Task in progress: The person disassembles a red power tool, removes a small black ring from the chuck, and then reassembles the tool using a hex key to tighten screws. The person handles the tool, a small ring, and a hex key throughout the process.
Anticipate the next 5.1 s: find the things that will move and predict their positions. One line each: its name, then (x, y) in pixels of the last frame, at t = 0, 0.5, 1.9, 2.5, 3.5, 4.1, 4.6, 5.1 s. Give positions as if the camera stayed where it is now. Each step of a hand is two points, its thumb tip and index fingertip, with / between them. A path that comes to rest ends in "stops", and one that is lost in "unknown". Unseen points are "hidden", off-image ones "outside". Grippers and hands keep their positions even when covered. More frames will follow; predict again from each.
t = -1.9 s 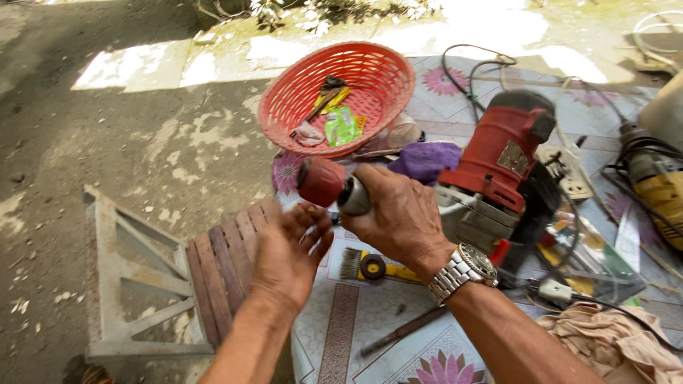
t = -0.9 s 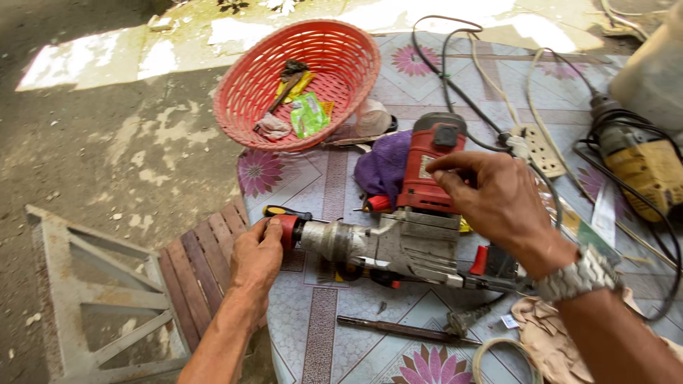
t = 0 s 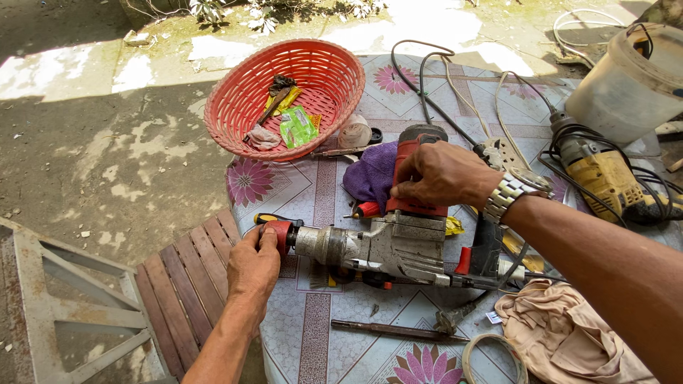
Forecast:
left hand: (272, 233)/(272, 228) (274, 233)/(269, 231) (277, 233)/(268, 227) (257, 235)/(271, 231) (257, 232)/(269, 232) (259, 234)/(269, 232) (263, 226)/(275, 237) (272, 224)/(277, 241)
right hand: (396, 194)/(398, 191) (405, 196)/(405, 194) (398, 194)/(402, 189) (399, 194)/(402, 190) (401, 194)/(400, 189) (400, 193)/(402, 190) (425, 156)/(446, 177) (403, 191)/(417, 206)

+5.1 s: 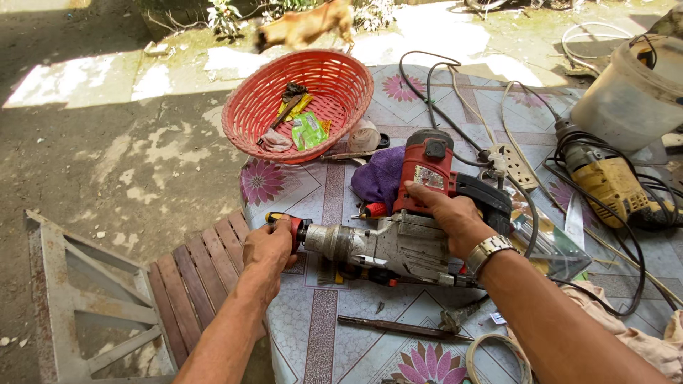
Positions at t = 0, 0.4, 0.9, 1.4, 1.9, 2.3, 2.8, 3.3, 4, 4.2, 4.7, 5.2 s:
red and grey rotary hammer drill: (420, 225) (423, 224) (437, 228) (446, 219) (446, 225) (446, 223) (446, 225) (448, 226) (447, 229) (446, 220) (449, 221) (452, 218)
left hand: (285, 217)/(289, 234) (282, 221)/(289, 236) (300, 207)/(297, 215) (416, 229)/(409, 211) (424, 225)/(417, 223) (423, 227)/(420, 225) (427, 227)/(419, 226) (427, 233)/(422, 228) (397, 250)/(406, 240) (363, 263)/(368, 257) (366, 298)/(364, 286) (366, 308)/(367, 287)
right hand: (409, 186)/(423, 201) (415, 195)/(423, 194) (444, 249)/(454, 214) (431, 256)/(444, 213) (440, 250)/(447, 211) (471, 245)/(473, 232) (476, 239)/(476, 236) (477, 244)/(479, 238) (452, 246)/(497, 190) (451, 232)/(491, 183) (450, 225)/(504, 175) (498, 228)/(496, 190)

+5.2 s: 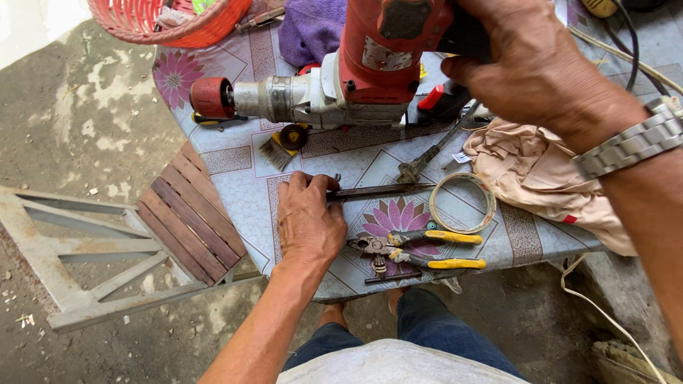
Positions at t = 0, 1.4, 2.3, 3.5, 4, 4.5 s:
red and grey rotary hammer drill: (379, 73) (384, 84) (390, 103) (396, 133) (397, 132) (401, 130)
left hand: (334, 206)/(332, 186) (256, 141)/(265, 139) (247, 137)/(261, 157) (251, 156)/(270, 175) (253, 157)/(273, 176) (309, 148)/(336, 193)
right hand: (438, 68)/(420, 14) (382, 93)/(413, 15) (395, 122)/(418, 30) (410, 182)/(446, 102) (414, 186)/(452, 97) (452, 145)/(459, 93)

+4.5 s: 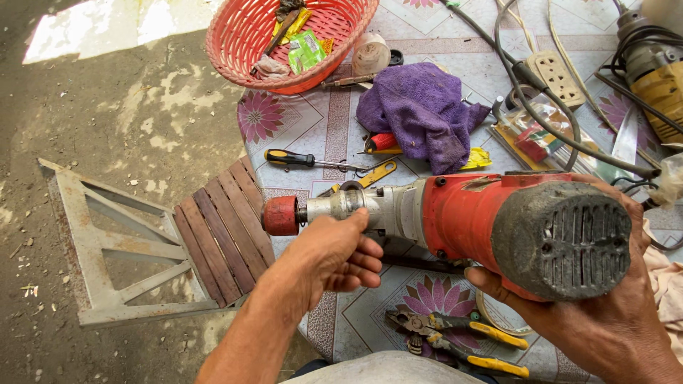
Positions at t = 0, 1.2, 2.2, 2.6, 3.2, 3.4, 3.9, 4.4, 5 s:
red and grey rotary hammer drill: (457, 218) (450, 223) (448, 221) (444, 219) (444, 209) (439, 204) (440, 191) stops
silver L-shaped hex key: (375, 166) (375, 166) (375, 166) (375, 166) (373, 161) (372, 159) (358, 144) (383, 223) (420, 266)
left hand: (355, 204)/(371, 252) (334, 188)/(342, 183) (317, 181)/(322, 178) (330, 174)/(340, 171) (350, 175)/(346, 173) (340, 173)/(339, 173) (338, 153)/(352, 164) (378, 235)/(383, 241) (395, 253)/(399, 274)
right hand: (515, 258)/(522, 191) (464, 290)/(529, 203) (461, 294)/(520, 209) (458, 288)/(521, 206) (454, 267)/(529, 172) (448, 257)/(504, 173) (445, 219)/(469, 148) (439, 223)/(480, 129) (420, 223)/(494, 120)

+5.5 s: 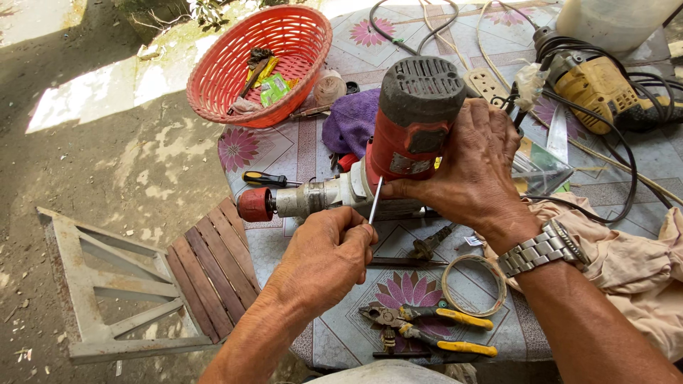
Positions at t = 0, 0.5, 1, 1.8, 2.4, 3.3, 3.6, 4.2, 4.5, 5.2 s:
silver L-shaped hex key: (375, 207) (365, 202) (375, 205) (413, 210) (364, 221) (372, 179) (374, 182) (397, 218) (365, 224) (382, 176)
left hand: (367, 228)/(372, 246) (366, 214)/(362, 232) (371, 221)/(368, 229) (410, 202)/(420, 217) (361, 206)/(373, 213) (363, 182)/(366, 193) (372, 185)/(378, 195) (387, 185)/(395, 195) (368, 185)/(376, 202) (376, 180)/(378, 174)
right hand: (381, 201)/(430, 110) (382, 202)/(432, 108) (380, 201)/(432, 103) (390, 193)/(432, 106) stops

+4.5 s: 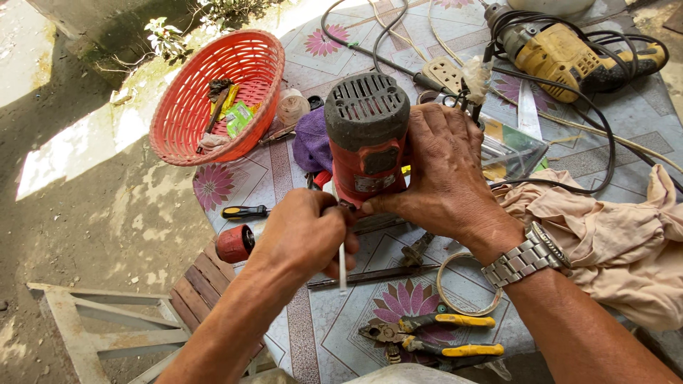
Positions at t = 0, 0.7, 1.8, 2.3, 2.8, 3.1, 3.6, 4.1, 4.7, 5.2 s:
silver L-shaped hex key: (343, 252) (348, 203) (335, 184) (325, 167) (324, 219) (341, 242) (348, 246) (357, 244) (373, 240) (328, 210)
left hand: (341, 209)/(354, 224) (344, 206)/(347, 198) (322, 176)/(333, 173) (320, 157)/(321, 156) (329, 233)/(331, 236) (347, 233)/(345, 247) (356, 234)/(354, 253) (364, 229)/(360, 245) (366, 210)/(374, 228) (327, 214)/(326, 215)

